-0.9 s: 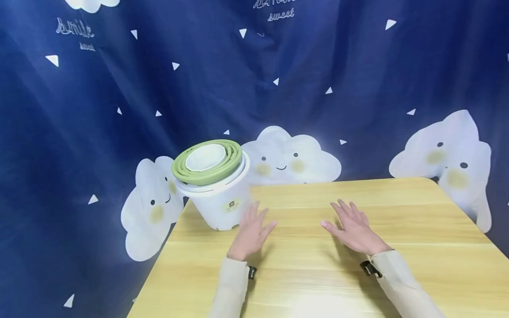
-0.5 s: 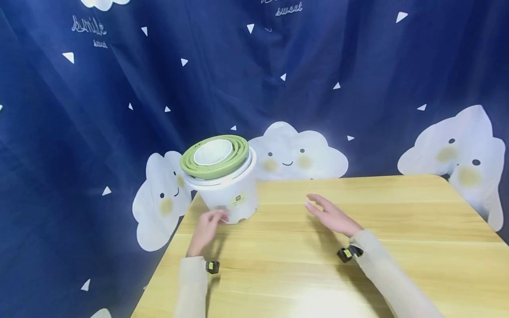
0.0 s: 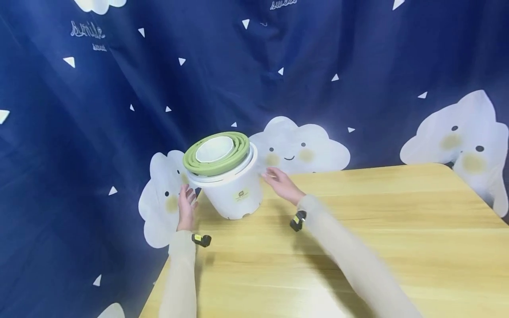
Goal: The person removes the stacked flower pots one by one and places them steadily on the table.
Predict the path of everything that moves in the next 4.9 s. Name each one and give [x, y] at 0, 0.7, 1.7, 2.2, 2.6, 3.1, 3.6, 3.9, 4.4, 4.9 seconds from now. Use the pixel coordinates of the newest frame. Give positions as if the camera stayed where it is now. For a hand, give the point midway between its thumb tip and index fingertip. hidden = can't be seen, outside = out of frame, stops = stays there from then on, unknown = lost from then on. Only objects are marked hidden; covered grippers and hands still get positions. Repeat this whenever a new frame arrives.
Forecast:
stack of large white and green flower pots: [228, 183] [226, 183] [242, 184] [267, 184] [280, 186] [290, 188] [290, 188] [290, 185] [292, 178] [292, 179]
small white flower pot: [215, 149] [214, 150] [231, 149] [258, 147] [271, 148] [282, 149] [282, 150] [283, 147] [285, 141] [285, 141]
small green flower pot: [217, 155] [216, 155] [233, 154] [259, 153] [273, 154] [283, 155] [284, 155] [284, 153] [286, 147] [287, 147]
medium green flower pot: [218, 157] [217, 158] [234, 158] [260, 156] [274, 157] [284, 159] [285, 159] [285, 156] [287, 150] [287, 151]
left hand: [181, 186] [189, 169] [204, 170] [227, 167] [239, 167] [251, 170] [251, 170] [252, 168] [254, 163] [250, 158]
right hand: [264, 170] [247, 156] [268, 158] [297, 160] [312, 162] [325, 165] [324, 165] [324, 162] [325, 156] [325, 156]

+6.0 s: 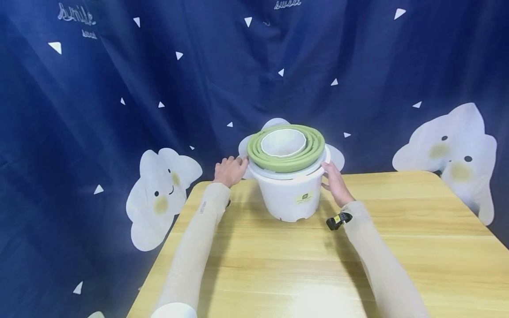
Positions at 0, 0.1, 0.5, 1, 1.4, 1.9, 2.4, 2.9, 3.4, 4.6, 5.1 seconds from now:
small white flower pot: [283, 143] [283, 143] [283, 143] [283, 143] [283, 143] [283, 143] [282, 142] [282, 143] [282, 145] [282, 138] [285, 132]
right hand: [323, 160] [323, 160] [324, 160] [330, 147] [313, 146] [292, 150] [286, 158] [286, 159] [286, 154] [289, 141] [292, 134]

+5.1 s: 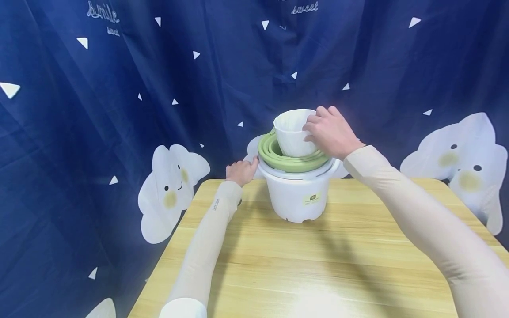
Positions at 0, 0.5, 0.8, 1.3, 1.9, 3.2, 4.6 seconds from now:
small white flower pot: [297, 133] [300, 129] [306, 120] [323, 112] [356, 116] [352, 173] [347, 185]
right hand: [304, 135] [310, 127] [315, 120] [333, 112] [363, 118] [354, 178] [321, 143]

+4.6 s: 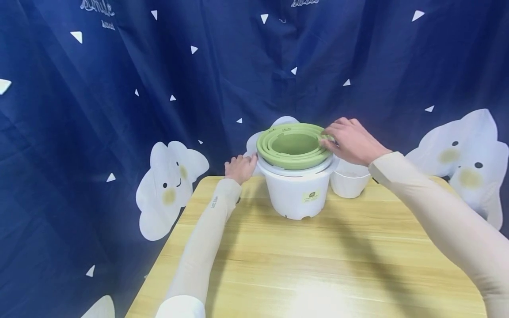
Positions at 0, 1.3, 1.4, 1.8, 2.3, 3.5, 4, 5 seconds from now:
small green flower pot: [294, 144] [294, 143] [295, 143] [295, 140] [296, 138] [300, 127] [305, 116] [353, 103]
right hand: [320, 140] [299, 156] [298, 156] [299, 149] [302, 150] [311, 131] [316, 117] [364, 105]

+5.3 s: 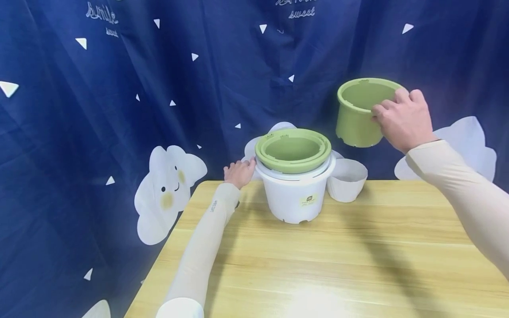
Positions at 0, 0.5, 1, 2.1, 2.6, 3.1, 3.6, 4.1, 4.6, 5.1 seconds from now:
small green flower pot: [367, 111] [390, 127] [397, 146] [391, 171] [392, 178] stops
right hand: [376, 116] [397, 132] [404, 152] [398, 175] [401, 185] [400, 185] [387, 176] [350, 155] [312, 154] [295, 162]

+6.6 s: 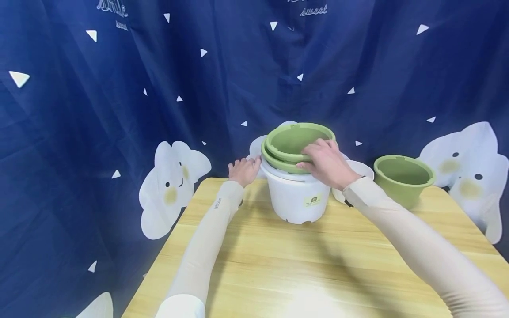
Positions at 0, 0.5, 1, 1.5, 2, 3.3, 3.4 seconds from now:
medium green flower pot: [301, 144] [300, 146] [297, 146] [297, 145] [300, 142] [309, 129] [311, 126]
right hand: [299, 163] [302, 158] [307, 153] [304, 156] [307, 153] [323, 130] [326, 127]

